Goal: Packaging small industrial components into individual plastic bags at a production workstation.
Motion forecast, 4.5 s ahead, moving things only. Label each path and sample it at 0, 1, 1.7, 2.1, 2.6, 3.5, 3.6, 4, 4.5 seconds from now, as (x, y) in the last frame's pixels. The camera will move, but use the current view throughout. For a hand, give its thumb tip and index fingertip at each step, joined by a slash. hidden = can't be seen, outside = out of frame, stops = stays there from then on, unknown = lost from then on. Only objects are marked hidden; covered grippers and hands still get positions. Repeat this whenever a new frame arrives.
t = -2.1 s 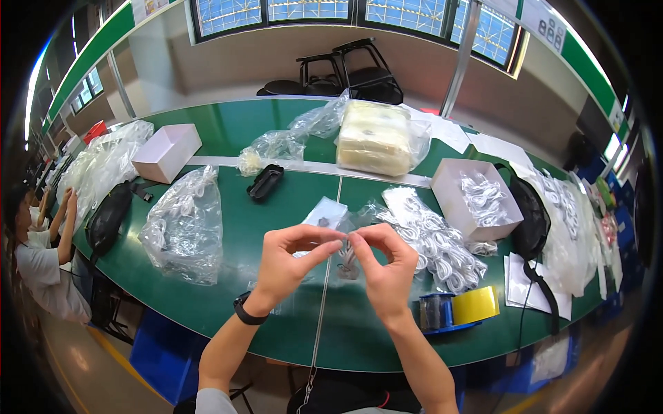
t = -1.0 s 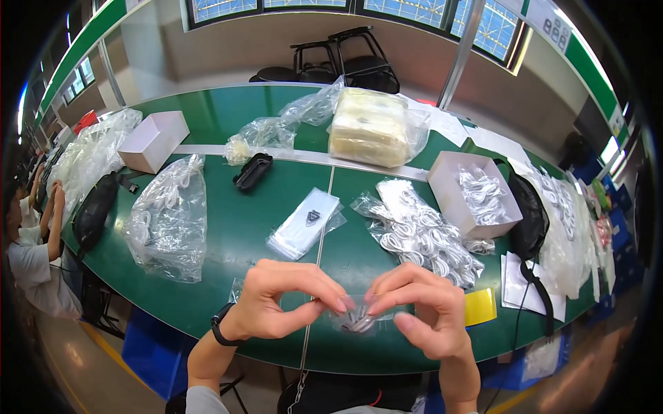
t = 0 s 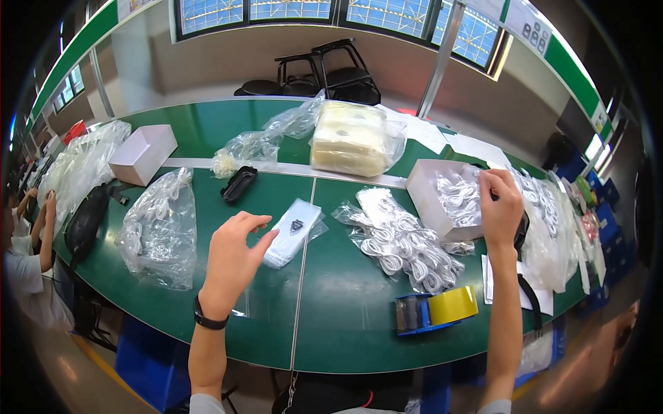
white coiled cable in clear bag: hidden (296, 204) (253, 220) (280, 242) (286, 245) (288, 245) (290, 243) (292, 232) (231, 214)
left hand: (273, 235)/(269, 222) (283, 214)/(289, 201) (251, 203)/(254, 196) (277, 215)/(282, 209) (285, 229)/(286, 218) (288, 224)/(290, 219) (288, 223)/(291, 220) (283, 217)/(291, 216) (223, 188)/(231, 186)
right hand: (480, 185)/(479, 182) (302, 218)/(315, 201) (262, 219)/(265, 205) (284, 213)/(283, 205) (293, 225)/(289, 218) (300, 212)/(300, 209) (303, 207)/(303, 205) (315, 191)/(309, 195) (325, 203)/(320, 203)

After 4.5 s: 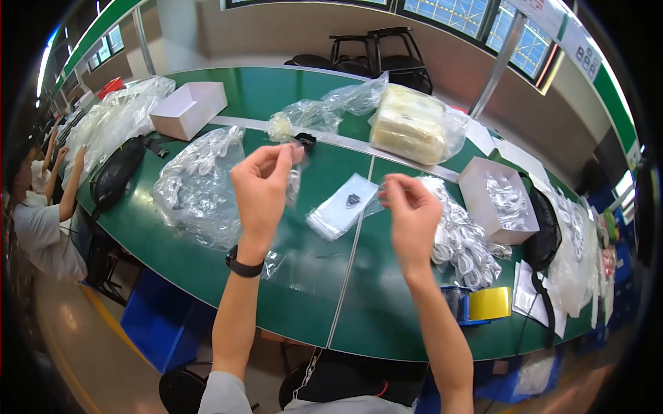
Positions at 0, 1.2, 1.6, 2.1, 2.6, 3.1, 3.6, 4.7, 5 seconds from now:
white coiled cable in clear bag: (292, 178) (307, 184) (349, 219) (381, 245) (382, 257) (396, 293) (400, 289) hidden hidden
white coiled cable in clear bag: hidden hidden hidden hidden hidden hidden hidden (416, 231) (389, 234)
left hand: (289, 150)/(296, 150) (304, 163)/(309, 160) (343, 194)/(345, 191) (361, 212)/(370, 208) (365, 232)/(371, 227) (372, 277)/(381, 277) (385, 287)/(384, 282) (368, 220)/(363, 215) (378, 221)/(378, 208)
right hand: (392, 183)/(386, 182) (325, 251)/(327, 229) (357, 217)/(367, 202) (390, 223)/(392, 220) (408, 239)/(403, 227) (430, 288)/(414, 281) (416, 285)/(414, 267) (416, 243)/(430, 234) (386, 240)/(400, 230)

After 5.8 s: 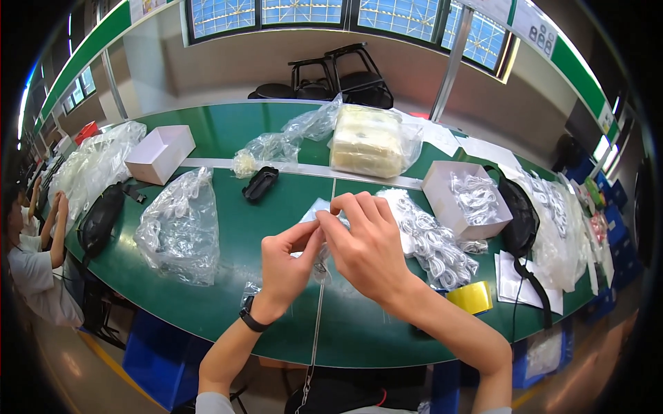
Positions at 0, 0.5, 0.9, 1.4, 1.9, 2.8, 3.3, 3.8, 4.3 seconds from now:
white coiled cable in clear bag: (322, 261) (329, 249) (329, 252) (266, 210) (250, 213) (254, 209) (286, 215) (335, 267) (359, 286)
left hand: (322, 229)/(324, 220) (326, 241)/(326, 230) (325, 239)/(329, 233) (252, 191)/(262, 186) (230, 182)/(239, 176) (236, 183)/(247, 179) (276, 196)/(285, 193) (327, 241)/(336, 235) (337, 263)/(346, 254)
right hand: (332, 232)/(328, 218) (343, 234)/(340, 223) (341, 226)/(342, 220) (328, 256)/(326, 253) (264, 284)/(266, 280) (266, 335)/(263, 309) (298, 297)/(303, 273) (354, 262)/(353, 255) (378, 265)/(373, 257)

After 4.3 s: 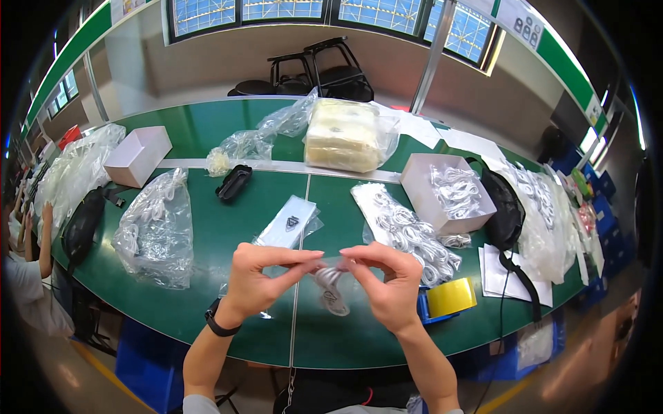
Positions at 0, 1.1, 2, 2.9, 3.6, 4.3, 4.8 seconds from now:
white coiled cable in clear bag: (330, 287) (339, 291) (345, 317) (339, 296) (326, 291) (329, 276) (332, 289)
left hand: (307, 263)/(316, 254) (325, 282)/(331, 276) (327, 281)/(334, 286) (334, 284)/(343, 275) (324, 277)/(327, 263) (328, 280)/(329, 271) (329, 277)/(332, 272)
right hand: (350, 264)/(344, 256) (345, 284)/(344, 267) (367, 297)/(368, 298) (361, 272)/(355, 275) (334, 277)/(333, 262) (350, 282)/(336, 267) (349, 265)/(345, 261)

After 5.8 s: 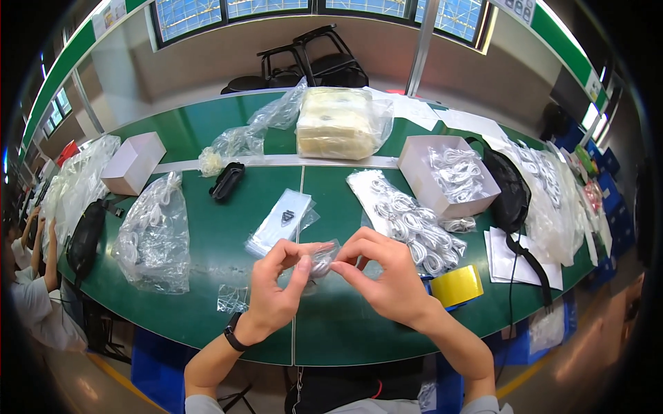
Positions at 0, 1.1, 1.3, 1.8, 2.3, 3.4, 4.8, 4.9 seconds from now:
white coiled cable in clear bag: (320, 266) (317, 290) (328, 274) (334, 284) (342, 299) (336, 294) hidden hidden
left hand: (308, 256)/(311, 255) (314, 261)/(319, 252) (309, 259)/(316, 250) (310, 268)/(321, 253) (298, 298)/(318, 295) (328, 279)/(330, 274) (277, 226)/(297, 241) (285, 228)/(301, 242)
right hand: (337, 269)/(340, 264) (341, 261)/(336, 253) (345, 258)/(339, 254) (360, 260)/(352, 255) (373, 291)/(357, 286) (352, 273)/(351, 263) (401, 199)/(406, 188) (402, 206)/(408, 197)

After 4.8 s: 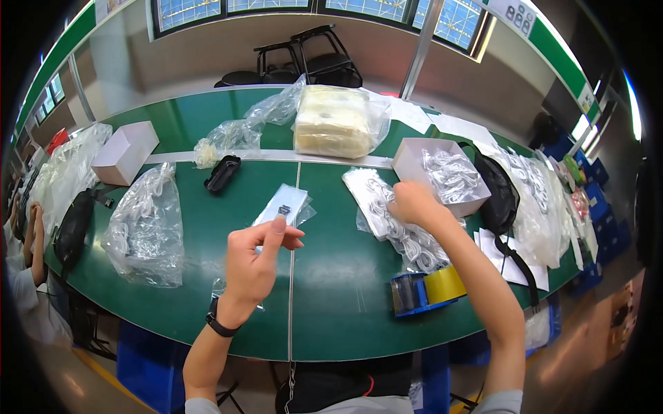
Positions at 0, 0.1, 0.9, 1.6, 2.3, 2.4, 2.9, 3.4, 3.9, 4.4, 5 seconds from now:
white coiled cable in clear bag: (394, 210) (391, 206) (316, 257) (321, 266) (293, 265) (290, 264) (274, 242) (291, 251) (292, 240) (223, 216) (215, 214)
left hand: (281, 218)/(298, 235) (289, 221)/(302, 236) (300, 230)/(308, 218) (310, 256)/(322, 246) (292, 243)/(297, 250) (287, 239)/(292, 247) (277, 225)/(283, 224) (290, 238)/(291, 230) (270, 221)/(284, 222) (202, 186)/(216, 182) (194, 184)/(208, 180)
right hand: (395, 199)/(401, 189) (396, 206)/(401, 197) (307, 267)/(326, 236) (325, 255)/(313, 237) (306, 231)/(304, 226) (298, 227)/(299, 219) (297, 218)/(296, 206) (301, 232)/(299, 221) (324, 195)/(321, 193) (286, 232)/(286, 224) (258, 309)/(255, 303)

